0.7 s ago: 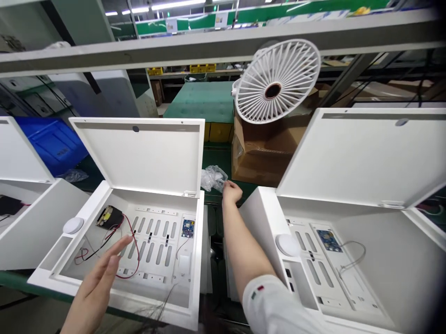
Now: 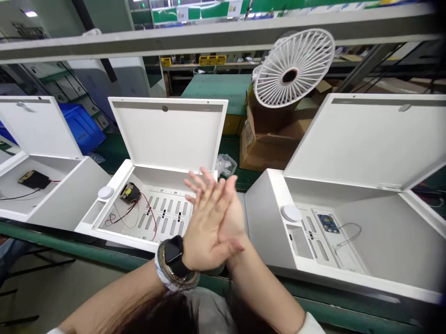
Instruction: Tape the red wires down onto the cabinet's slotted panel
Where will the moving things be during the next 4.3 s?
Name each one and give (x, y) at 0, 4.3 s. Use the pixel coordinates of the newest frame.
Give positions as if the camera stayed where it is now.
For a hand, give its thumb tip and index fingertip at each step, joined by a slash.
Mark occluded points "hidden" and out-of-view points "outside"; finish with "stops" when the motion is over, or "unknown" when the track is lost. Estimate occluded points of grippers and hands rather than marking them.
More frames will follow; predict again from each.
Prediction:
white metal cabinet with hinged door: (157, 190) (126, 198)
left hand: (248, 245)/(236, 188) (62, 203)/(40, 181)

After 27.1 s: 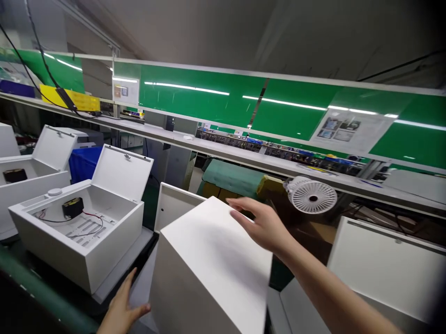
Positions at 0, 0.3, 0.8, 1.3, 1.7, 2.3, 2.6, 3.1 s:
white metal cabinet with hinged door: (209, 269) (195, 255) (195, 247) (223, 248) (221, 238) (206, 244) (212, 247) (215, 247)
left hand: (145, 300)/(135, 268) (157, 297)/(162, 276) (166, 296)/(167, 282) (185, 325)/(175, 298) (177, 291)/(171, 284) (171, 292)/(166, 287) (181, 298)/(176, 292) (189, 306)/(183, 299)
right hand: (234, 212)/(228, 202) (173, 192)/(175, 175) (179, 189)/(184, 187) (260, 172)/(262, 190) (257, 178)/(256, 179) (245, 203)/(247, 203) (255, 209)/(257, 211) (256, 206)/(258, 206)

